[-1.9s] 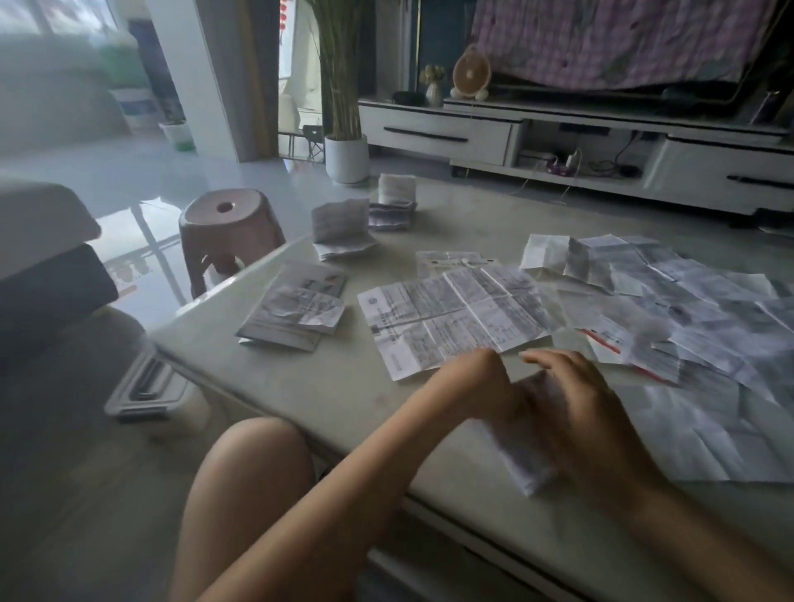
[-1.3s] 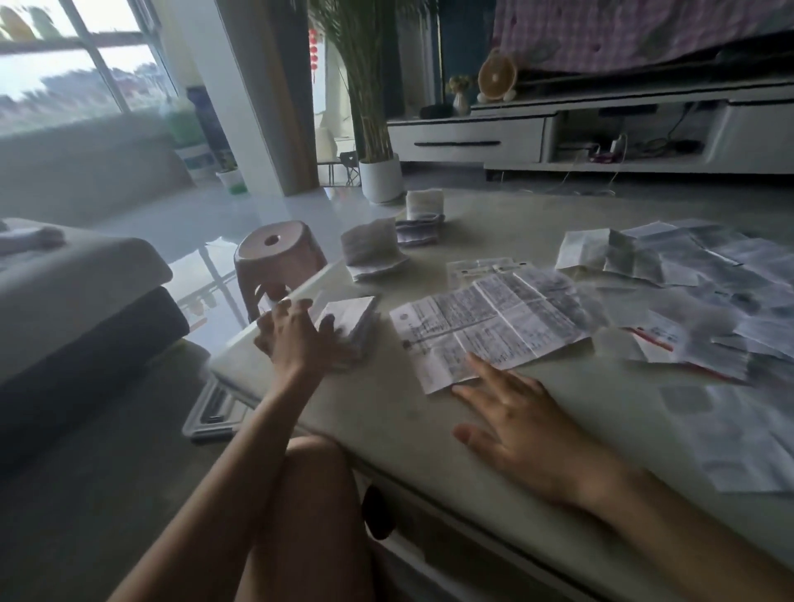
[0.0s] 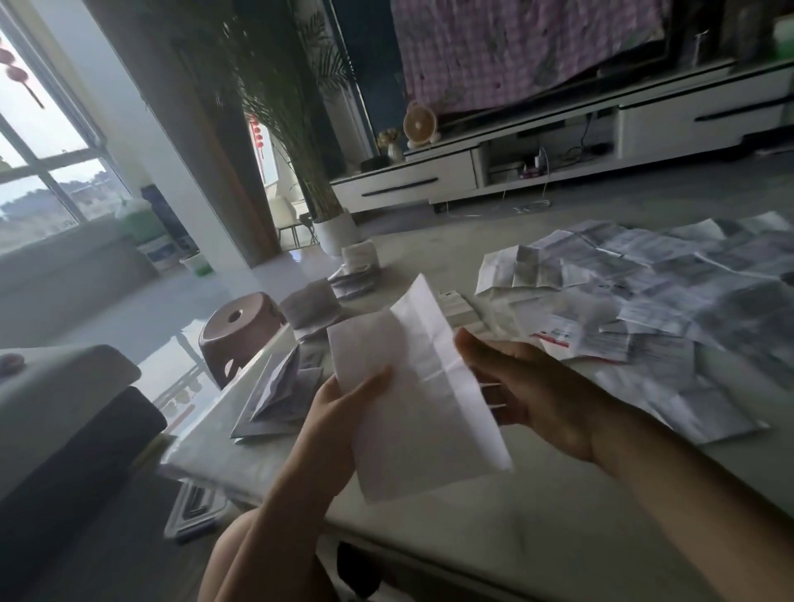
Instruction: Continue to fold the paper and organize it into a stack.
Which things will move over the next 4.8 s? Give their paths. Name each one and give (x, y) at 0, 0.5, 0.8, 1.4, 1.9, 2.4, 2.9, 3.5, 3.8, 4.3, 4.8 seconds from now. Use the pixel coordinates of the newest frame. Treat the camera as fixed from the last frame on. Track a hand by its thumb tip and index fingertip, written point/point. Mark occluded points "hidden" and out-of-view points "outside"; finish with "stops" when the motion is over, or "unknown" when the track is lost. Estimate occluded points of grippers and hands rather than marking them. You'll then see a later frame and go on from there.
white printed sheet with blank back: (416, 397) (442, 407) (437, 463) (451, 402) (454, 416) (442, 410) (450, 411) (455, 423) (423, 411) (458, 434) (474, 448)
left hand: (394, 376)/(406, 369) (385, 391)/(404, 379) (371, 416)/(390, 418) (422, 386)/(427, 385) (408, 391)/(424, 386) (424, 385)/(433, 385) (441, 386)/(428, 394) (440, 428)/(435, 388) (405, 399)/(410, 405) (414, 394)/(430, 386) (413, 391)/(423, 383)
right hand: (454, 342)/(430, 364) (485, 378)/(462, 370) (461, 362)/(450, 363) (451, 381)/(444, 376) (480, 391)/(470, 403) (450, 369)/(451, 378) (453, 365)/(471, 387) (463, 382)/(457, 401) (467, 337)/(434, 393) (448, 375)/(438, 379) (457, 360)/(446, 364)

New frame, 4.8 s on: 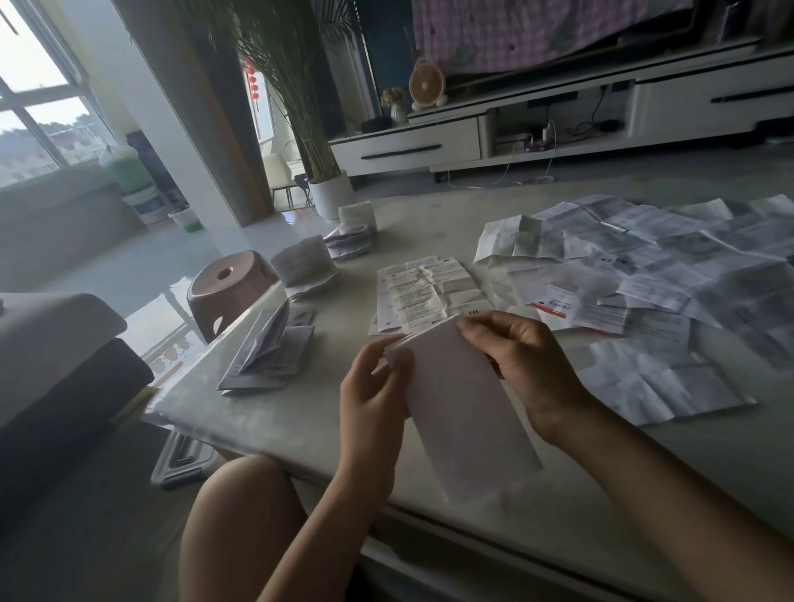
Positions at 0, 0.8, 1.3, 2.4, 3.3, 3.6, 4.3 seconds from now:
white printed sheet with blank back: (464, 410) (460, 415) (411, 394) (440, 372) (447, 415) (448, 415) (456, 405)
left hand: (408, 349)/(419, 342) (417, 335)/(421, 340) (371, 301)/(368, 323) (390, 322)/(430, 346) (442, 418)/(450, 405) (437, 433)/(444, 393) (452, 414)/(439, 335)
right hand: (455, 321)/(443, 325) (439, 338)/(433, 351) (438, 365)/(452, 380) (479, 351)/(461, 369) (464, 405)/(452, 389) (444, 417)/(455, 397) (467, 404)/(458, 348)

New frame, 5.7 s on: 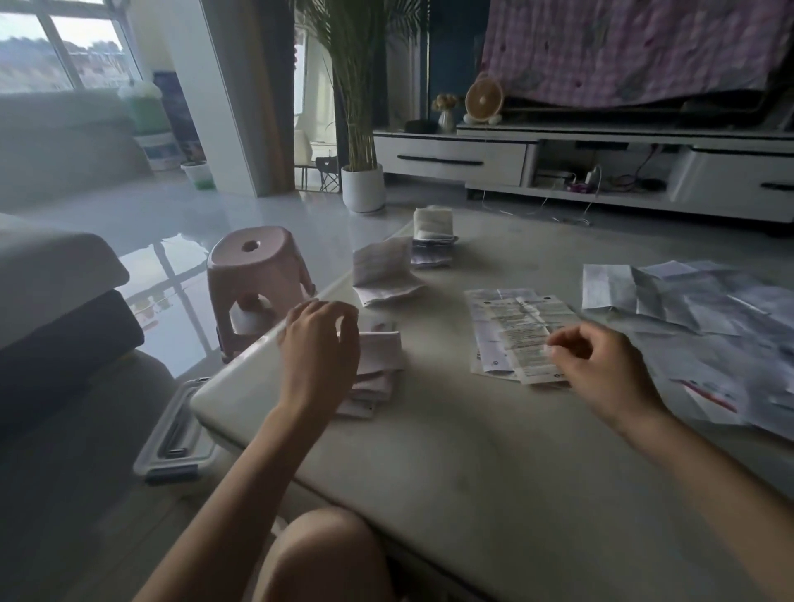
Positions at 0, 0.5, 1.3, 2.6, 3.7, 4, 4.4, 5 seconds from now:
cream creased leaflet: (536, 336) (556, 343) (598, 395) (642, 500) (607, 426) (601, 423) (594, 414) (432, 317)
left hand: (347, 313)/(356, 315) (519, 334)/(535, 324) (597, 375)/(602, 377) (617, 437)/(596, 463) (567, 385)/(583, 379) (575, 389)/(587, 390) (558, 374)/(579, 388) (475, 352)/(478, 328)
right hand: (553, 347)/(544, 343) (529, 389)/(537, 391) (631, 384)/(642, 337) (592, 402)/(608, 402) (641, 399)/(616, 401) (594, 403)/(609, 388) (611, 390)/(607, 396) (444, 311)/(459, 301)

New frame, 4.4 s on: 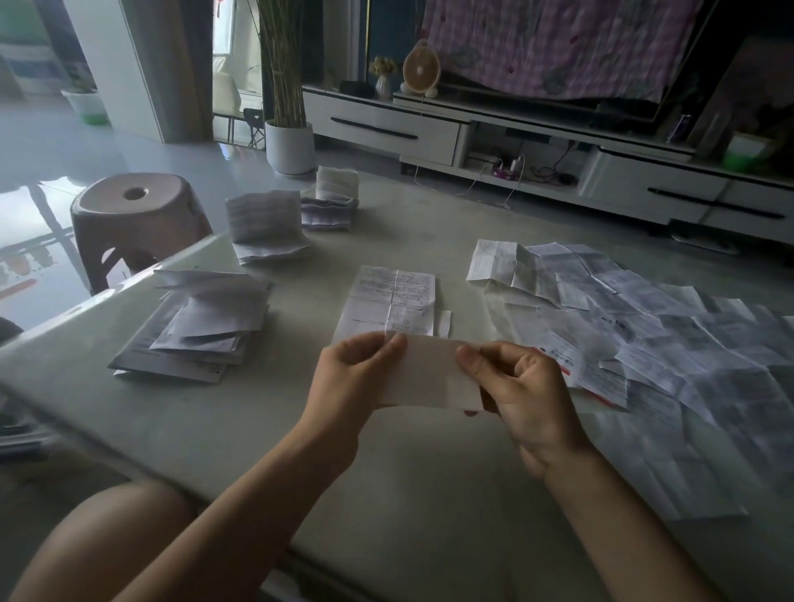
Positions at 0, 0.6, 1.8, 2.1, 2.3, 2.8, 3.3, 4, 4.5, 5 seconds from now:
cream creased leaflet: (429, 372) (303, 277) (291, 271) stops
white leaflet with logo and bold title: (391, 303) (391, 303) (406, 321) (414, 335) (418, 331) (407, 356) (377, 269) (365, 258) stops
small thin printed leaflet: (444, 324) (444, 324) (444, 324) (444, 324) (444, 324) (444, 324) (444, 324) (399, 340) (419, 349) (398, 317)
left hand: (406, 335)/(422, 348) (330, 312)/(332, 285) (379, 307)/(387, 321) (382, 329)/(399, 321) (376, 340)/(400, 326) (382, 341)/(398, 339) (348, 329)/(363, 306) (343, 327)/(358, 304) (419, 343)/(422, 332) (384, 317)/(387, 314)
right hand: (453, 350)/(450, 356) (320, 271)/(338, 262) (423, 302)/(413, 307) (439, 311)/(428, 311) (443, 321)/(435, 320) (446, 315)/(424, 321) (394, 260)/(405, 255) (384, 351)/(388, 293) (406, 326)/(395, 284) (409, 319)/(415, 300)

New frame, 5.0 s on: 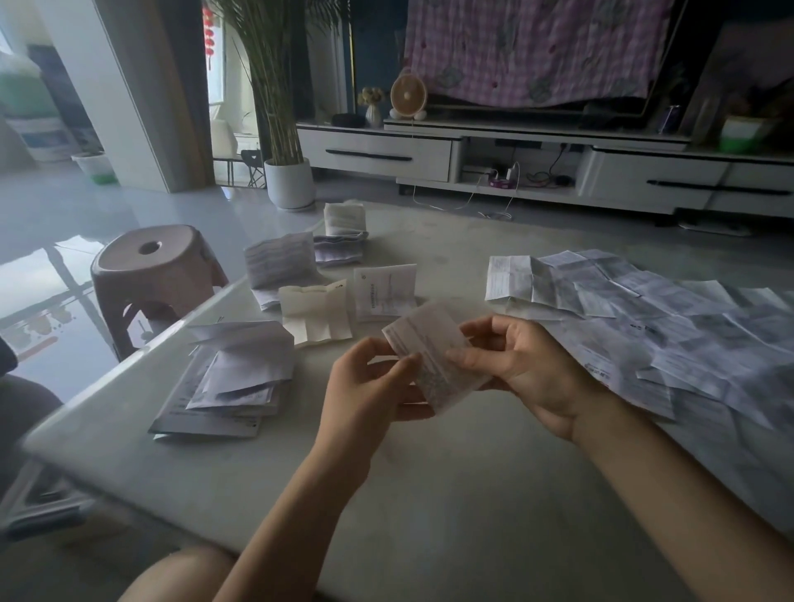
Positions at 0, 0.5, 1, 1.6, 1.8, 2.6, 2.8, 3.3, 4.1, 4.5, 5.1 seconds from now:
small thin printed leaflet: (434, 355) (411, 349) (386, 351) stops
long white printed leaflet: (624, 302) (624, 302) (625, 302) (566, 225) (616, 249) (742, 212) (777, 194) outside outside outside (755, 264)
left hand: (417, 354)/(421, 352) (366, 359)/(371, 331) (469, 338)/(478, 311) (480, 329)/(482, 320) (479, 332)/(485, 325) (753, 115)/(752, 105) outside outside outside outside outside/(772, 5)
right hand: (443, 354)/(445, 332) (428, 347)/(434, 341) (503, 305)/(503, 292) (573, 217)/(581, 173) (694, 162)/(733, 99) outside outside outside outside outside outside

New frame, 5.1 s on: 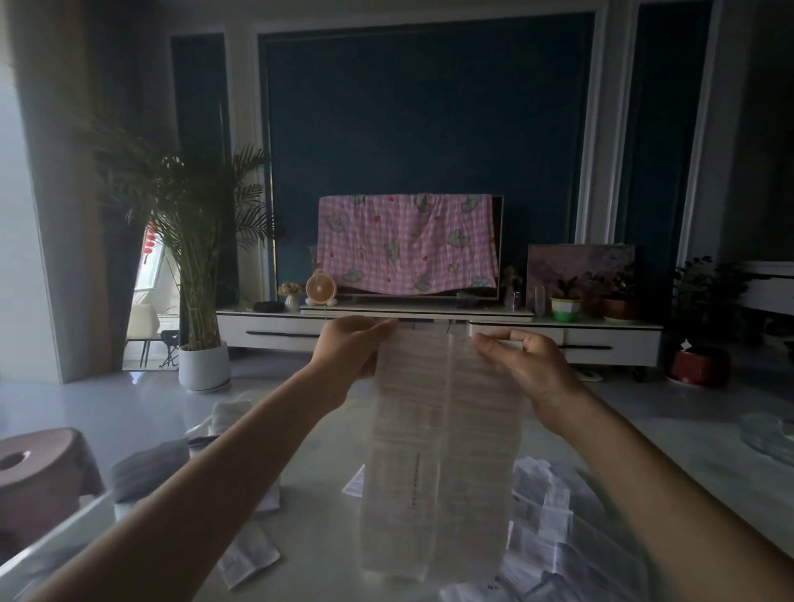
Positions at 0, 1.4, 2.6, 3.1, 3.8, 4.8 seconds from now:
long white printed leaflet: (442, 449) (458, 551) (470, 536) outside (454, 548) (478, 573)
left hand: (397, 321)/(398, 329) (411, 485)/(421, 475) (431, 531)/(442, 519) (448, 543)/(459, 546) (425, 531)/(427, 490) (477, 575)/(476, 547)
right hand: (469, 334)/(472, 341) (487, 495)/(473, 481) (495, 535)/(484, 517) (500, 599)/(472, 581) (491, 540)/(488, 501) (474, 528)/(465, 530)

